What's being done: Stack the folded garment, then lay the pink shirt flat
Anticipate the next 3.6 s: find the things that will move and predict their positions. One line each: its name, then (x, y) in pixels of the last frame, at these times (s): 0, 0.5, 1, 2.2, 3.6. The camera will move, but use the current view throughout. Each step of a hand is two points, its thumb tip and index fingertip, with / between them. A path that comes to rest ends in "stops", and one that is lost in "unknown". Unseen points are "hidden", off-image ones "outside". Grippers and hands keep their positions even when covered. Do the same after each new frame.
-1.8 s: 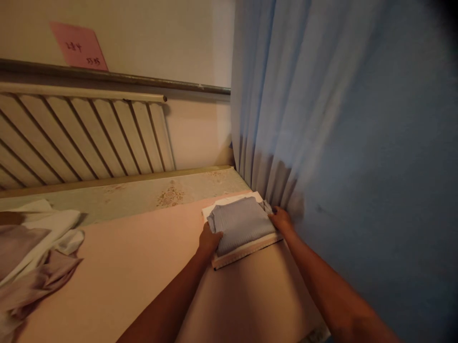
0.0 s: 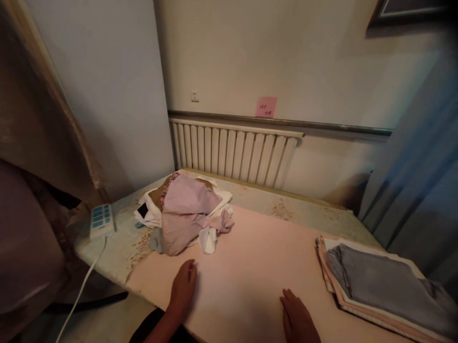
pink shirt: (189, 212) (189, 212) (188, 209) (224, 253) (237, 284)
right hand: (284, 311)/(281, 300) (283, 310)/(279, 298) (284, 308)/(279, 295) (286, 308)/(280, 295) outside/(266, 339)

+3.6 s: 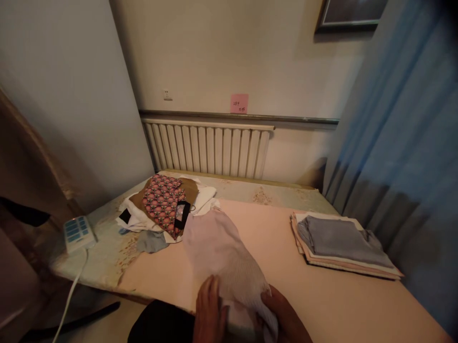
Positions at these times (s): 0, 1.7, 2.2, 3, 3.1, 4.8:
pink shirt: (225, 262) (250, 259) (251, 258) (243, 253) (242, 253) (233, 261)
left hand: (220, 304)/(219, 280) (216, 262)/(216, 263) (245, 304)/(245, 298) (192, 212)/(189, 210) (195, 225)/(193, 221) (188, 274)/(189, 277)
right hand: (265, 292)/(249, 293) (295, 270)/(294, 278) (295, 275)/(291, 272) stops

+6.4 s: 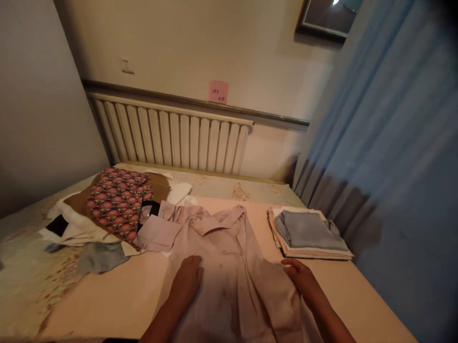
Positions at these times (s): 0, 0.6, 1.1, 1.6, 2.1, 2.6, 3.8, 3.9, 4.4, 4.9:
pink shirt: (223, 278) (210, 255) (208, 244) (210, 242) (209, 244) (216, 242) (220, 250) stops
left hand: (198, 268)/(202, 261) (195, 250)/(200, 249) (193, 249)/(198, 248) (193, 252)/(199, 249) (193, 254)/(199, 252) (194, 252)/(199, 251) stops
right hand: (287, 267)/(282, 264) (223, 232)/(223, 238) (210, 188)/(212, 188) (205, 193)/(205, 193) (195, 196)/(194, 198) (228, 197)/(227, 193) (251, 217)/(252, 218) (255, 230)/(254, 229) (256, 239)/(254, 237) (268, 235)/(268, 235)

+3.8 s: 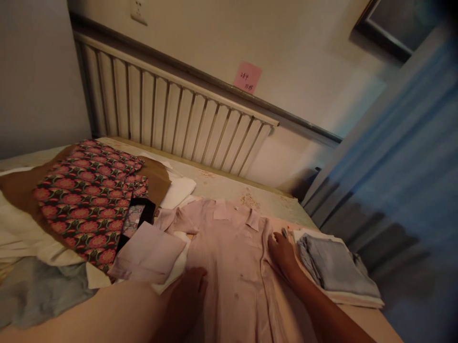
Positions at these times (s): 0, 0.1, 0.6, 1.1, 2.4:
right hand: (271, 238)/(270, 238) (277, 257)/(274, 254) (279, 271)/(275, 267) (293, 267)/(290, 264) (288, 286)/(279, 279)

